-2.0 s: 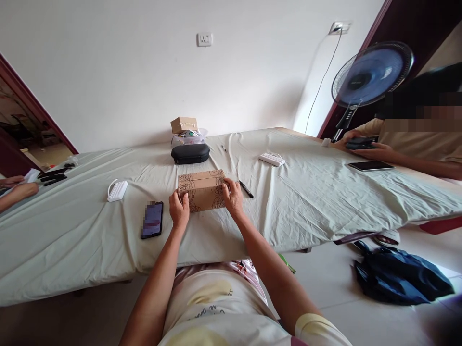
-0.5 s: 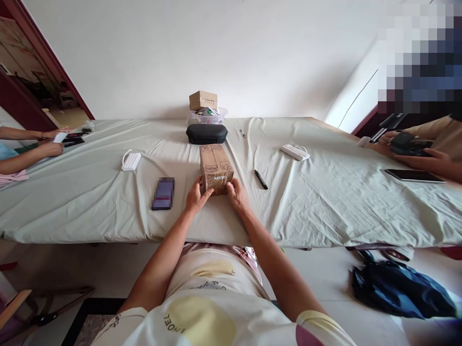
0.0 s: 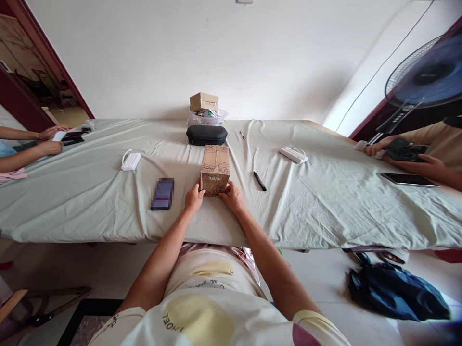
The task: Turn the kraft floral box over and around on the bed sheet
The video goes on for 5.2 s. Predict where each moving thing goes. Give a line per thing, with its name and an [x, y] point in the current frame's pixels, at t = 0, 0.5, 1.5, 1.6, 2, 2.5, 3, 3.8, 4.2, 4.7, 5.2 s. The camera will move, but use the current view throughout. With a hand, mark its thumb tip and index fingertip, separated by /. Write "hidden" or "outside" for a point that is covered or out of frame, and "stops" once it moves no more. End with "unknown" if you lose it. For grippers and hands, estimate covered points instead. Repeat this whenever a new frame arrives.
left hand: [203, 190]/[201, 179] [198, 185]/[201, 175] [212, 189]/[209, 180] [209, 187]/[203, 176] [209, 188]/[204, 176] [217, 193]/[208, 179] [200, 185]/[202, 174] [198, 191]/[195, 185] stops
right hand: [220, 193]/[223, 181] [228, 184]/[232, 174] [228, 185]/[233, 175] [225, 186]/[228, 177] [215, 194]/[213, 185] [218, 189]/[216, 183] [241, 179]/[242, 178] [234, 190]/[237, 181] [234, 191]/[237, 182] stops

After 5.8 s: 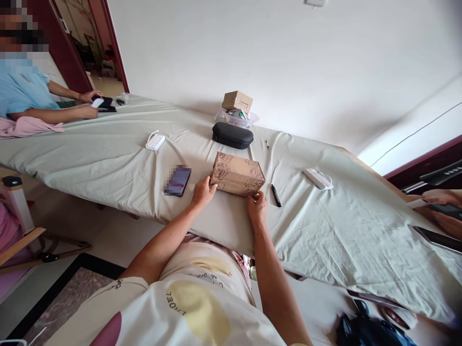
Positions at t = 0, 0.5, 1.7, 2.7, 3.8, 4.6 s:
left hand: [214, 183]/[212, 178] [218, 175]/[218, 164] [235, 187]/[236, 171] [226, 179]/[221, 168] [218, 181]/[217, 184] [228, 183]/[225, 170]
right hand: [249, 197]/[253, 190] [265, 182]/[263, 184] [233, 186]/[229, 180] [255, 186]/[255, 178] [242, 198]/[243, 198] [247, 193]/[243, 195]

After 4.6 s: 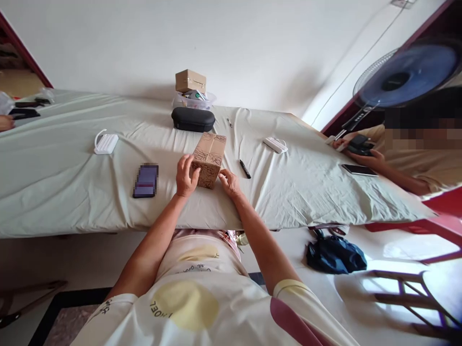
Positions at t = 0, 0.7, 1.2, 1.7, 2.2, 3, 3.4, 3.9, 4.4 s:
left hand: [199, 169]/[193, 157] [201, 178]/[196, 166] [202, 178]/[196, 168] [203, 183]/[195, 169] [202, 181]/[198, 169] [202, 176]/[186, 156] [209, 174]/[200, 157] [203, 169]/[204, 161] [193, 166]/[182, 150]
right hand: [219, 174]/[217, 177] [219, 176]/[217, 174] [221, 176]/[219, 176] [216, 185]/[216, 169] [212, 179]/[216, 170] [212, 181]/[213, 181] [225, 171]/[223, 165] [215, 166]/[213, 155] [221, 172]/[223, 169]

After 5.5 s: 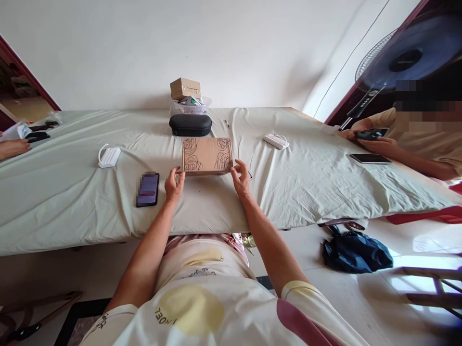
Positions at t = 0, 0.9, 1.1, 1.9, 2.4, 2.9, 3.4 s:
kraft floral cardboard box: [207, 156] [195, 163] [198, 164] [202, 162] stops
left hand: [184, 173]/[181, 169] [204, 184]/[194, 166] [204, 184]/[196, 169] [194, 181]/[187, 164] [193, 181]/[188, 166] stops
right hand: [232, 169]/[233, 162] [210, 185]/[206, 172] [222, 175]/[223, 165] [220, 182]/[219, 182] [218, 183]/[220, 185] [218, 185]/[220, 187] [219, 185]/[222, 188]

